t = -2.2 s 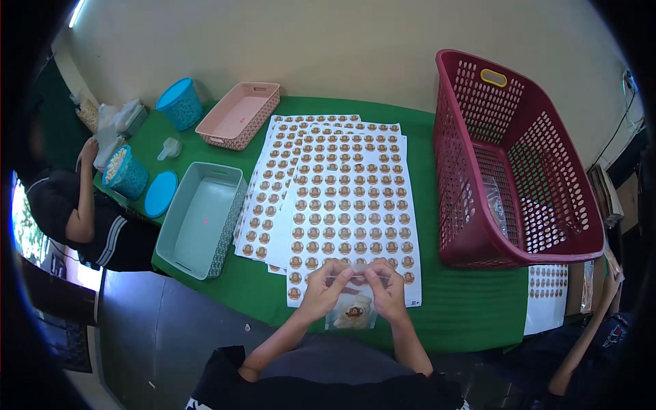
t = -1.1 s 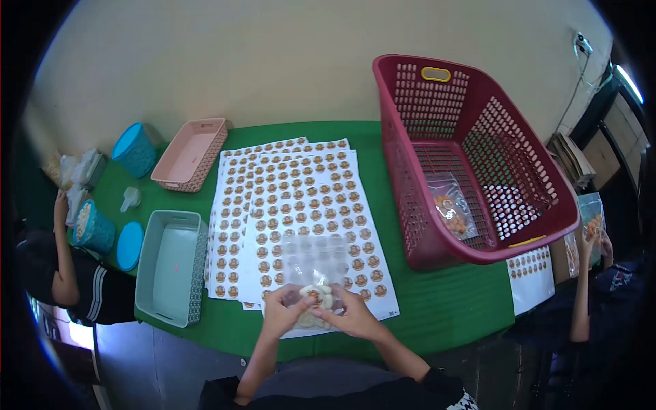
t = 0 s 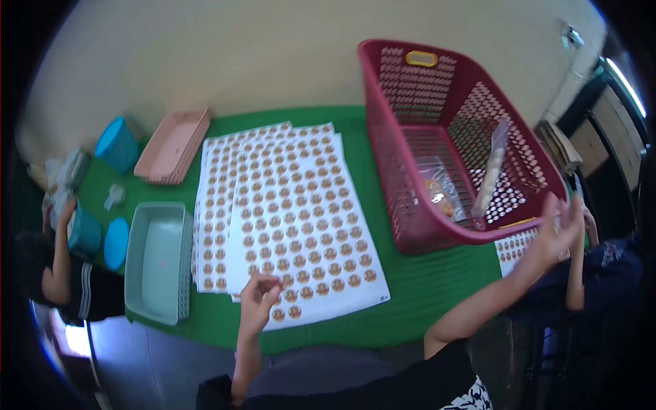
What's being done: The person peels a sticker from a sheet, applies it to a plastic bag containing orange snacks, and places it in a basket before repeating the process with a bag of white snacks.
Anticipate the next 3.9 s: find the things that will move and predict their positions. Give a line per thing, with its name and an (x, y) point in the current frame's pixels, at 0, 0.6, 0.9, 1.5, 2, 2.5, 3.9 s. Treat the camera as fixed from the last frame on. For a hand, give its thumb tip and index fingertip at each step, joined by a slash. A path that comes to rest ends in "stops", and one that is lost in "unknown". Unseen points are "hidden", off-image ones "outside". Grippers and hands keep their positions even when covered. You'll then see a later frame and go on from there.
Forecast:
round brown sticker: (295, 312) hidden hidden hidden hidden hidden (316, 312)
left hand: (278, 288)/(275, 279) (291, 322)/(260, 285) unknown
right hand: (556, 199)/(573, 196) (296, 308)/(297, 302) (294, 306)/(295, 302) (294, 305)/(296, 302) (293, 307)/(294, 303) (292, 307)/(294, 304) (328, 310)/(331, 298)

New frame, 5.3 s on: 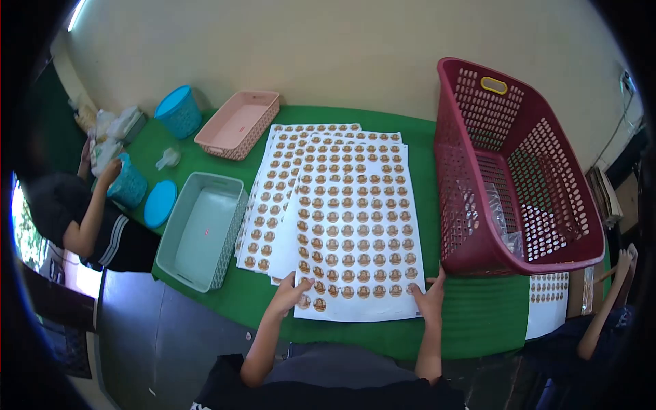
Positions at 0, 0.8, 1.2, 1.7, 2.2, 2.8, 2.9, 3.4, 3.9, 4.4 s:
clear bag of white snacks: hidden hidden hidden hidden hidden (199, 229) (199, 229) (203, 225) (198, 218) (212, 211)
sheet of round stickers: (356, 220) (344, 133) (345, 181) (342, 213) (341, 210) (333, 215) stops
round brown sticker: hidden (498, 158) hidden hidden hidden (406, 265) (407, 269) (405, 278) stops
round brown sticker: (320, 304) (224, 198) (272, 264) (280, 279) (285, 278) (284, 296) stops
left hand: (312, 281)/(301, 272) (220, 153)/(237, 139) (268, 239)/(268, 230) (277, 257)/(264, 247) (280, 249)/(275, 238) (222, 250)/(214, 245) (194, 239)/(193, 242) (197, 232)/(211, 229) (197, 227)/(198, 226) (222, 218)/(204, 220)
right hand: (415, 288)/(441, 266) (468, 200)/(492, 164) (402, 271)/(421, 249) (385, 294)/(408, 273) (383, 288)/(405, 268) (390, 285)/(409, 267) (391, 287)/(409, 268) (390, 290)/(410, 272) stops

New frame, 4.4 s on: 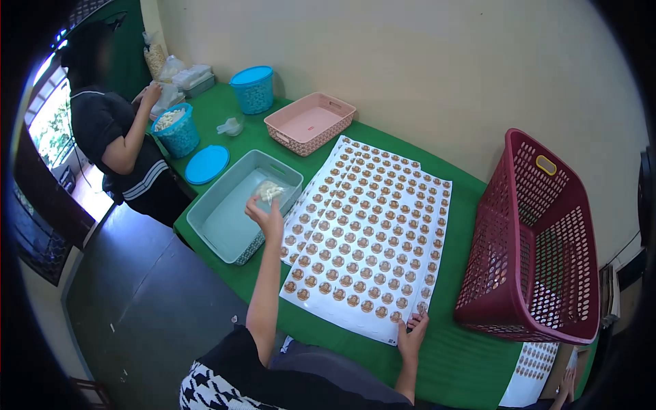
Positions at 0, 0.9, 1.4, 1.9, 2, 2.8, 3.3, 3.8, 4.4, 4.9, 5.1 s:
clear bag of white snacks: (270, 192) (261, 186) (340, 254) (390, 314) (389, 314) (387, 314) (390, 312) (391, 320) (387, 299) (383, 298) (384, 305)
round brown sticker: (421, 310) (421, 307) (419, 299) (398, 318) (396, 320) (387, 324) (384, 321) (390, 328) (384, 310) (379, 309) (380, 318)
left hand: (275, 202)/(257, 196) (268, 197)/(266, 183) (321, 243)/(330, 241) (379, 298)/(383, 297) (378, 299)/(381, 296) (383, 316)/(384, 291) (382, 329)/(387, 291) (387, 334)/(392, 307) (385, 307)/(387, 287) (382, 304)/(381, 295) (382, 305)/(379, 301)
right hand: (401, 322)/(423, 309) (399, 321)/(422, 306) (411, 312)/(426, 301) (421, 324)/(400, 319) (415, 326)/(397, 321) (401, 330)/(391, 323) (392, 330)/(390, 318) (396, 325)/(389, 310) (388, 320)/(386, 301) (396, 305)/(418, 291) (383, 314)/(387, 302)

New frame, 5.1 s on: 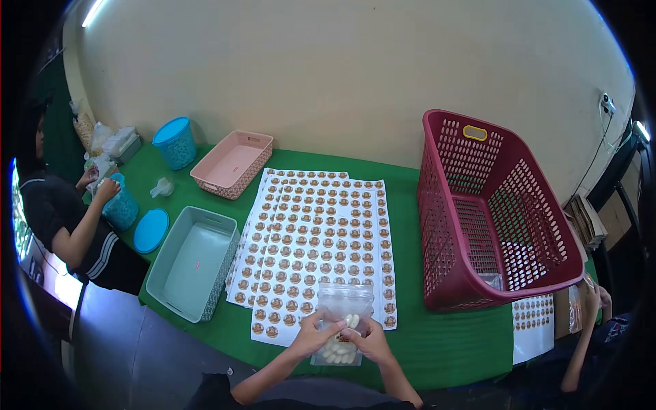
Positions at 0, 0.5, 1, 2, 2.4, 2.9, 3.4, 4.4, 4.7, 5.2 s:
clear bag of white snacks: (341, 323) (334, 338) (341, 342) (346, 324) (350, 323) (340, 355) (340, 341) (339, 332) (343, 335) (343, 341)
round brown sticker: (343, 335) (335, 348) (342, 353) hidden hidden (344, 366) hidden hidden hidden (342, 351)
left hand: (340, 323)/(337, 320) (332, 312)/(336, 310) (345, 328)/(340, 334) (336, 315)/(337, 312) (350, 330)/(344, 305) (345, 331)/(350, 325) (341, 325)/(335, 327) (333, 312)/(329, 309) (353, 342)/(340, 302) (344, 331)/(342, 335)
right hand: (344, 331)/(346, 318) (335, 344)/(339, 331) (352, 329)/(348, 331) (366, 324)/(361, 319) (354, 335)/(344, 328) (349, 330)/(344, 322) (352, 329)/(357, 329) (359, 328)/(361, 329) (352, 332)/(351, 325) (348, 335)/(346, 327)

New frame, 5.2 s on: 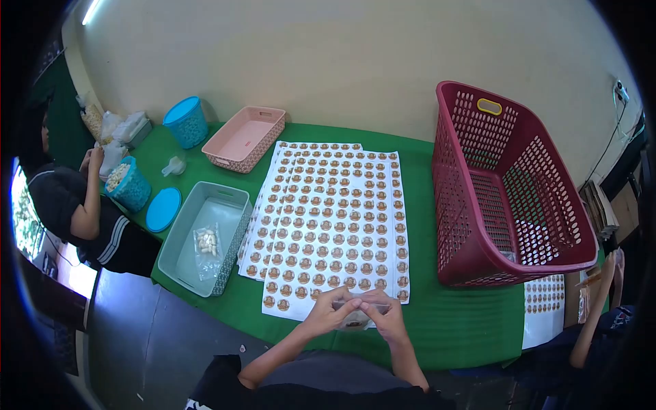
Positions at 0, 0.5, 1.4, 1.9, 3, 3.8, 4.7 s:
clear bag of white snacks: (355, 313) (359, 300) (359, 290) (359, 290) (361, 287) (531, 282) hidden
round brown sticker: (354, 324) (359, 309) hidden hidden (363, 296) hidden hidden
left hand: (357, 303)/(354, 307) (356, 296)/(348, 297) (357, 302)/(354, 294) (352, 300)/(352, 291) (359, 308)/(354, 288) (338, 292)/(339, 275) (284, 295)/(277, 284)
right hand: (360, 307)/(359, 299) (372, 303)/(373, 299) (361, 299)/(365, 291) (361, 298)/(361, 292) (365, 298)/(364, 294) (520, 320)/(534, 293) (408, 302)/(417, 291)

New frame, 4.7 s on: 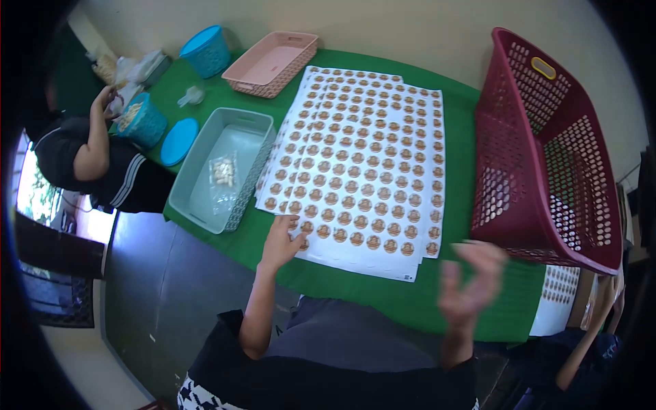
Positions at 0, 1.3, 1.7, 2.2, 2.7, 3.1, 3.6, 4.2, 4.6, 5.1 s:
clear bag of white snacks: (222, 177) (222, 177) (222, 177) (222, 177) (222, 177) (227, 165) (204, 172) (374, 235) stops
round brown sticker: (303, 244) hidden hidden (336, 238) (358, 257) (360, 259) (375, 259) (394, 248) (378, 243) (374, 248)
left hand: (305, 235)/(298, 221) (304, 249)/(300, 241) (301, 237)/(300, 233) (274, 219)/(272, 212) (210, 198)/(207, 174) (223, 184)/(224, 164) (205, 183)/(210, 170) (360, 240)/(367, 234) (375, 260)/(367, 230) (376, 259)/(368, 235)
right hand: (455, 266)/(469, 255) (323, 258)/(310, 244) (323, 254)/(320, 236) (341, 239)/(336, 239) (361, 259)/(355, 256) (366, 259)/(359, 257) (376, 262)/(373, 255) (408, 252)/(402, 249) (402, 254)/(387, 245) (402, 258)/(382, 248)

